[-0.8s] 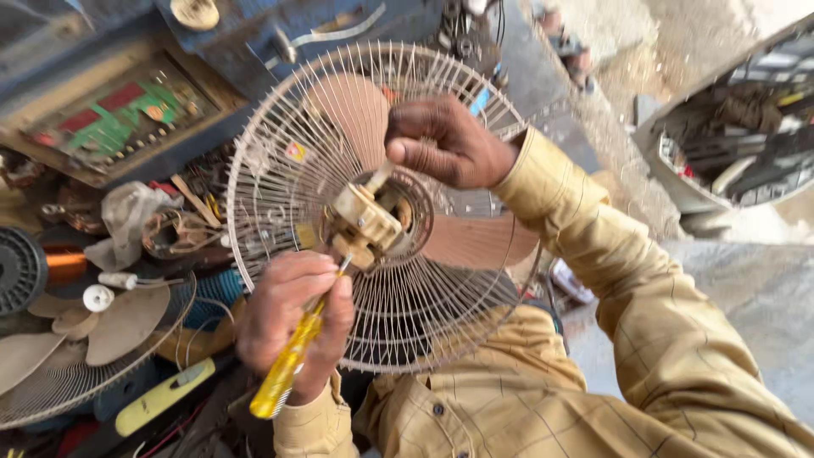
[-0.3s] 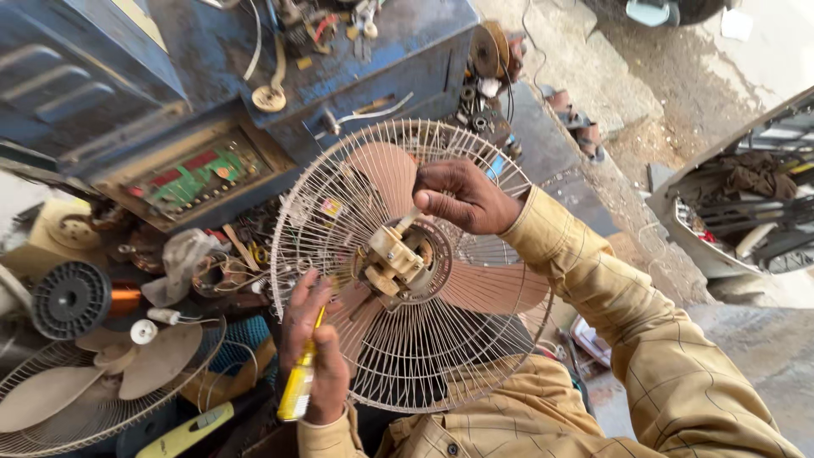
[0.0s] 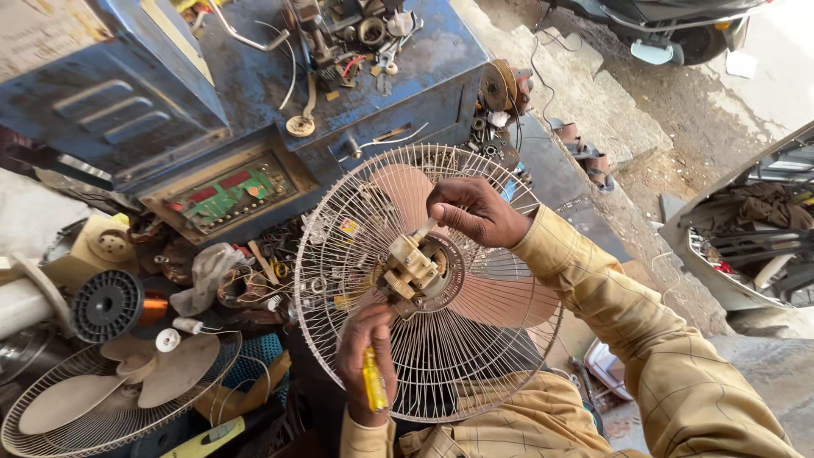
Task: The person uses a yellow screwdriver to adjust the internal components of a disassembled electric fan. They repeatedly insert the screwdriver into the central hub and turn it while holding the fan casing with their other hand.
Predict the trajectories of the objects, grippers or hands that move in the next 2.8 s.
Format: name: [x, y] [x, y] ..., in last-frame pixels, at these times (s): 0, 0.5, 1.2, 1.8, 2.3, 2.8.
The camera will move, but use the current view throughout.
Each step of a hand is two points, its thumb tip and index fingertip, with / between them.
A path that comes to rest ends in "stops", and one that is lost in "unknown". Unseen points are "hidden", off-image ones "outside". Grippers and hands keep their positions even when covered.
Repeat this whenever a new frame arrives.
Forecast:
yellow screwdriver: [373, 369] [419, 366] [417, 366] [389, 380] [368, 337] [379, 349]
electric fan with wire cage, pink blades and exposed motor: [421, 272] [429, 262] [426, 263] [426, 265] [435, 263] [426, 267]
left hand: [387, 322]/[391, 314] [427, 318]/[416, 290] [425, 319]/[415, 297] [400, 351]/[401, 310] [396, 296]/[386, 288] [409, 306]/[400, 298]
right hand: [446, 214]/[444, 218] [494, 444]/[501, 415] [522, 407]/[546, 360] [448, 202]/[446, 208] [443, 214]/[454, 216] [428, 221]/[432, 211]

